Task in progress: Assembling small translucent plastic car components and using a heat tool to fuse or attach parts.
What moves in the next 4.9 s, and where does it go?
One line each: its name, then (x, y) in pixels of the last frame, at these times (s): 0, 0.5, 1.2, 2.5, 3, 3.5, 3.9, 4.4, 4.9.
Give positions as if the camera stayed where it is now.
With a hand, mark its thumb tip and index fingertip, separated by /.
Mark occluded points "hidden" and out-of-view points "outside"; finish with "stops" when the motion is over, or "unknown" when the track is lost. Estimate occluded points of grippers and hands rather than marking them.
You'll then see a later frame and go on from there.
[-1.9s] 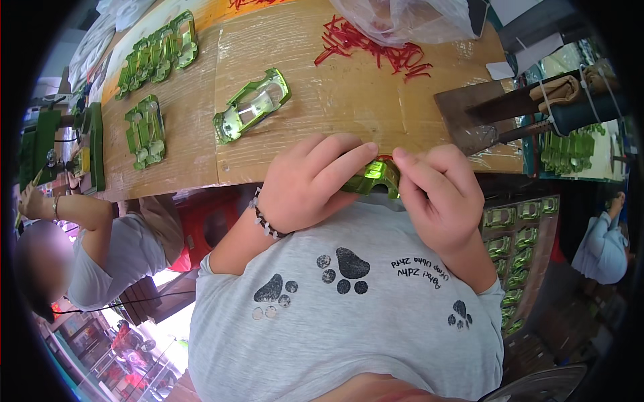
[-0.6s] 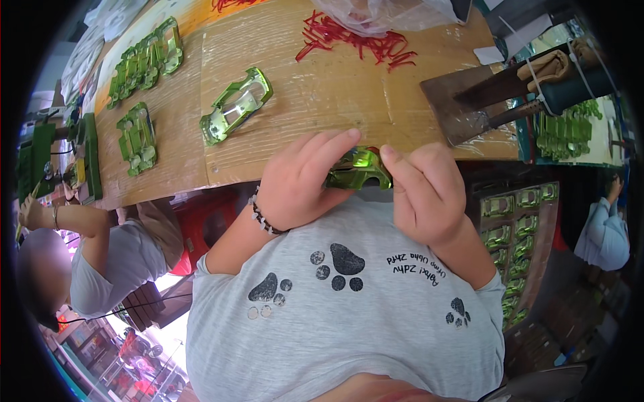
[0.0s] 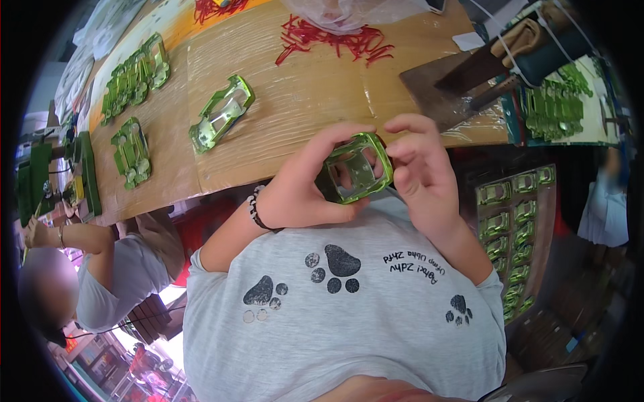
green toy car shell: (356, 168) (407, 179) (473, 156) (467, 143) (461, 198) (537, 222) (545, 200) hidden hidden
green toy car shell: (221, 114) (221, 114) (221, 114) (221, 114) (221, 114) (221, 114) (221, 114) (221, 114) (245, 115)
green toy car shell: hidden hidden hidden (165, 129) (165, 129) (165, 129) (165, 129) (165, 129) (214, 112)
green toy car shell: (137, 151) (137, 151) (137, 151) (137, 151) (137, 151) (137, 151) (137, 151) (137, 151) (184, 114)
green toy car shell: (123, 157) (123, 157) (123, 157) (123, 157) (123, 157) (123, 157) (123, 157) (123, 157) (147, 137)
left hand: (357, 208)/(365, 134) (420, 183)/(408, 156) (456, 151)/(453, 118) (450, 142)/(435, 106) (394, 195)/(416, 167) (178, 132)/(185, 75) (141, 137)/(125, 124) (151, 132)/(146, 128) (212, 133)/(196, 107)
right hand: (384, 188)/(388, 138) (402, 210)/(439, 142) (505, 172)/(471, 125) (502, 151)/(449, 114) (492, 203)/(462, 157) (545, 230)/(542, 208) (551, 218)/(546, 200) (477, 198)/(479, 200) (272, 135)/(256, 116)

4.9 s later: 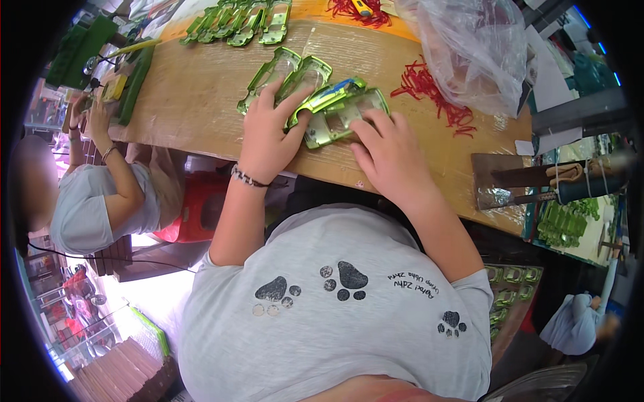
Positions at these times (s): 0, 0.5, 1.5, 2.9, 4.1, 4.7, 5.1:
green toy car shell: (347, 120) (406, 160) (330, 179) (415, 205) (438, 222) (455, 233) (494, 231)
green toy car shell: (326, 100) (353, 107) (353, 115) stops
green toy car shell: (268, 80) (284, 74) (281, 79) stops
left hand: (305, 116)/(307, 85) (330, 109)/(332, 91) (332, 169)/(348, 153) (384, 219)/(419, 185) (418, 253)/(452, 202) (465, 235)/(461, 211) (484, 210)/(490, 204)
right hand: (360, 149)/(357, 126) (415, 179)/(420, 169) (400, 126)/(403, 109) (440, 211)/(444, 198) (448, 243)/(456, 242) (437, 260)/(484, 218) (505, 249)/(499, 211)

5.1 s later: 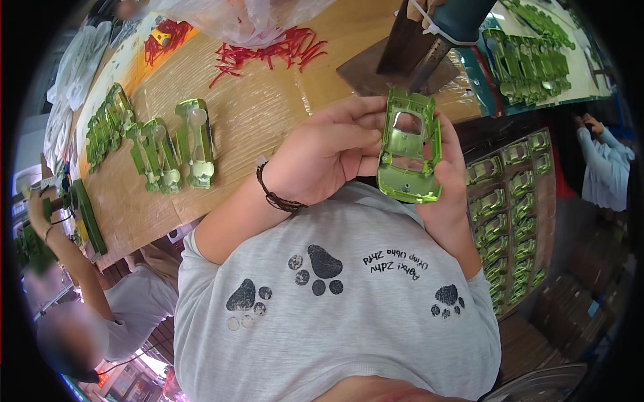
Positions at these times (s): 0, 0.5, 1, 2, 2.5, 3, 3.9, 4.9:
green toy car shell: (410, 146) (425, 145) (409, 138) (516, 188) (540, 204) hidden hidden hidden
green toy car shell: (195, 143) (195, 143) (195, 143) (195, 143) (195, 143) (195, 143) (202, 131) (241, 214)
left hand: (376, 128)/(398, 109) (386, 122)/(404, 99) (368, 119)/(376, 91) (365, 214)/(392, 188) (349, 211)/(375, 177) outside (223, 152)/(213, 143) (271, 228)/(243, 151)
right hand: (439, 161)/(424, 107) (466, 158)/(435, 105) (447, 148)/(407, 92) (515, 192)/(516, 180) (547, 205)/(544, 197) (403, 190)/(392, 191) (279, 101)/(270, 90) (279, 73)/(266, 65)

